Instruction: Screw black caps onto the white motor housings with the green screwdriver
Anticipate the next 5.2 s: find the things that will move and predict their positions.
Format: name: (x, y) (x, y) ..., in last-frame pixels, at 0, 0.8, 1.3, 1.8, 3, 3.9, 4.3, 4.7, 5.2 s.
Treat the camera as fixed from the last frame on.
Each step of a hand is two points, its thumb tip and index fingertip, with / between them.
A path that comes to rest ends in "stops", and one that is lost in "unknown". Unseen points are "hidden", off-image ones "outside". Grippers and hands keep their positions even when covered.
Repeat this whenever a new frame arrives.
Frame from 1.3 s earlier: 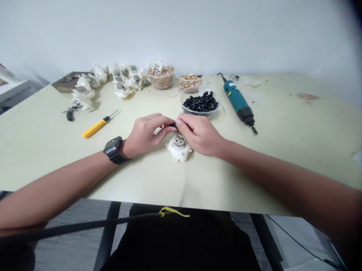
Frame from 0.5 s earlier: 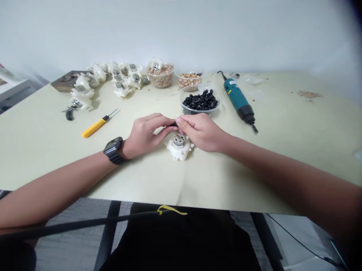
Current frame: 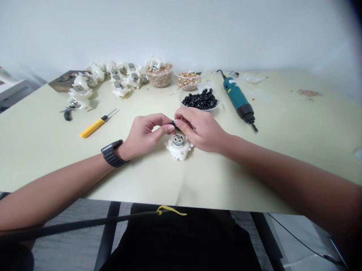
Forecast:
left hand: (179, 129)/(173, 130) (181, 133)/(168, 133) (180, 131)/(169, 132) (180, 130)/(167, 132) (179, 129)/(167, 132) (179, 126)/(167, 126) (175, 119)/(169, 135) (181, 131)/(169, 133) (174, 124)/(168, 128)
right hand: (176, 122)/(178, 127) (174, 121)/(179, 129) (174, 112)/(186, 131) (173, 121)/(184, 131) (174, 121)/(182, 131) (169, 117)/(185, 131) (181, 121)/(179, 129) (180, 120)/(189, 132) (175, 108)/(179, 120)

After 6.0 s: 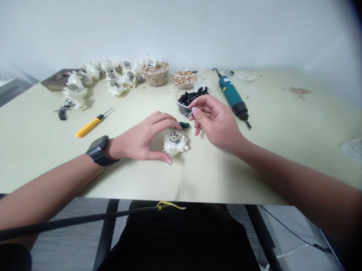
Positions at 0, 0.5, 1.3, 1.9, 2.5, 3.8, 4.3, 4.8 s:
white motor housing: (175, 143) (176, 133) (158, 115) (154, 116) (158, 116) (160, 117) (169, 117) (171, 118)
small black cap: (190, 114) (187, 120) (172, 111) (167, 115) (170, 121) (164, 113) (165, 112) (161, 112)
left hand: (175, 165)/(183, 130) (179, 152)/(185, 123) (166, 126)/(164, 106) (164, 125)/(161, 108) (165, 127)/(166, 106) (168, 121)/(163, 112) (168, 121)/(164, 112) (166, 117)/(162, 113)
right hand: (188, 106)/(191, 108) (189, 124)/(187, 121) (173, 116)/(172, 112) (170, 118)/(165, 116) (169, 126)/(167, 122) (162, 126)/(161, 111) (163, 124)/(164, 110) (167, 124)/(164, 112)

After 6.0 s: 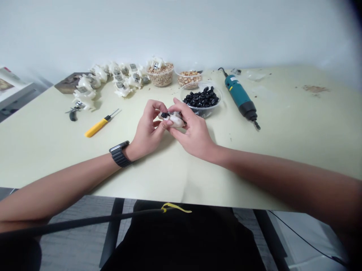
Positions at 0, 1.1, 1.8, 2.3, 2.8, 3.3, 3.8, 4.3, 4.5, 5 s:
white motor housing: (175, 120) (171, 119) (168, 124) (165, 128) (170, 142) (170, 142) (171, 143) stops
small black cap: (165, 115) (161, 114) (159, 112) (158, 114) (164, 124) (164, 125) (165, 126) (165, 127) stops
green screwdriver: hidden hidden (182, 124) (197, 118) (192, 128) (192, 129) (193, 131) stops
left hand: (173, 126)/(166, 114) (172, 123)/(163, 113) (165, 120)/(161, 112) (162, 118)/(163, 115) (167, 129)/(169, 125) (166, 132)/(170, 126) (166, 132)/(170, 127) (167, 132)/(169, 127) (167, 134)/(169, 128) (169, 134)/(169, 130)
right hand: (170, 126)/(165, 112) (170, 129)/(160, 109) (187, 128)/(189, 126) (195, 120)/(195, 125) (187, 132)/(194, 135) (187, 133)/(194, 137) (187, 133)/(196, 140) (186, 134)/(195, 140) (185, 139)/(192, 137) (185, 140)/(193, 140)

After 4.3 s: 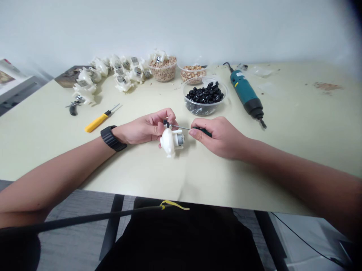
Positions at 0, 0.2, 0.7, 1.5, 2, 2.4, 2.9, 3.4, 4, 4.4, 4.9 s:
white motor housing: (171, 141) (171, 141) (172, 143) (172, 145) (172, 145) (171, 147) (171, 148) (171, 148) (171, 148) (171, 147) (173, 142)
small black cap: (166, 123) (165, 124) (167, 125) (168, 127) (168, 128) (167, 129) (167, 131) (168, 131) (167, 131) (168, 131) (169, 125)
left hand: (167, 129)/(171, 124) (168, 130)/(170, 125) (170, 131)/(171, 127) (171, 132)/(172, 128) (171, 135)/(172, 128) (172, 137)/(171, 130) (172, 141)/(171, 131) (173, 141)/(171, 132) (173, 139)/(172, 131) (174, 140)/(172, 131) (173, 131)/(170, 125)
right hand: (188, 131)/(197, 138) (187, 136)/(193, 134) (187, 138)/(195, 138) (183, 141)/(194, 135) (185, 139)/(191, 139) (188, 139)/(192, 134) (190, 136)/(197, 142) (187, 133)/(200, 139) (184, 135)/(201, 138) (184, 145)/(196, 136) (186, 133)/(194, 137)

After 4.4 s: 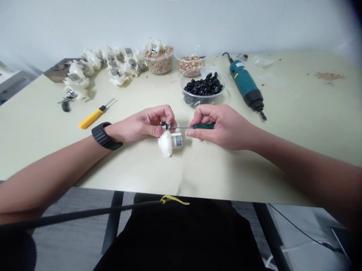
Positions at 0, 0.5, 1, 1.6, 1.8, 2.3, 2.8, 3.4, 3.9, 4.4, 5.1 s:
white motor housing: (169, 142) (171, 136) (184, 128) (185, 128) (185, 129) (186, 119) (168, 114) (164, 118) (164, 119) (165, 120) (165, 122)
small black cap: (165, 125) (166, 118) (171, 116) (171, 120) (170, 122) (173, 107) (163, 97) (166, 103) (167, 103) (168, 105) (169, 108)
green screwdriver: (195, 126) (192, 123) (202, 115) (202, 115) (202, 116) (205, 106) (198, 110) (192, 113) (191, 116) stops
left hand: (171, 134)/(170, 125) (170, 125)/(167, 119) (177, 124)/(172, 117) (178, 127)/(172, 128) (178, 129)/(171, 129) (179, 121)/(177, 113) (178, 129)/(172, 106) (166, 133)/(172, 115) (167, 131)/(172, 118) (167, 131)/(173, 117) (167, 133)/(173, 120)
right hand: (182, 139)/(195, 130) (184, 127)/(192, 131) (184, 127)/(186, 122) (190, 125)/(187, 122) (190, 126)/(187, 122) (188, 112)/(192, 113) (185, 112)/(187, 116) (189, 118)/(185, 117) (188, 120)/(184, 118) (186, 121)/(189, 121) (191, 119)/(193, 123)

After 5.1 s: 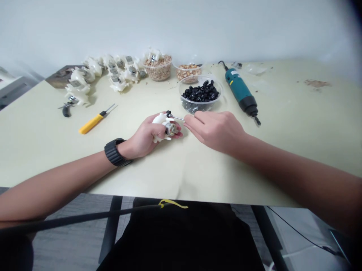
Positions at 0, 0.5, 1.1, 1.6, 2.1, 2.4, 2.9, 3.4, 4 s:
white motor housing: (165, 127) (167, 128) (168, 130) (171, 129) (173, 133) (172, 133) (166, 127) (164, 127) (168, 130)
green screwdriver: (188, 121) (191, 123) (187, 123) (188, 124) (187, 126) (187, 128) (194, 116) (191, 120) (188, 124)
left hand: (166, 138)/(172, 126) (172, 141)/(174, 125) (174, 142)/(174, 125) (176, 142)/(176, 124) (175, 145)/(176, 129) (174, 146)/(178, 128) (169, 141)/(174, 122) (163, 140)/(171, 125) (169, 143)/(173, 126)
right hand: (189, 124)/(191, 128) (182, 122)/(188, 134) (184, 125)/(191, 129) (181, 123)/(193, 132) (183, 125)/(197, 137) (179, 125)/(195, 137) (191, 122)/(189, 123) (188, 125)/(190, 123) (184, 126)/(192, 132)

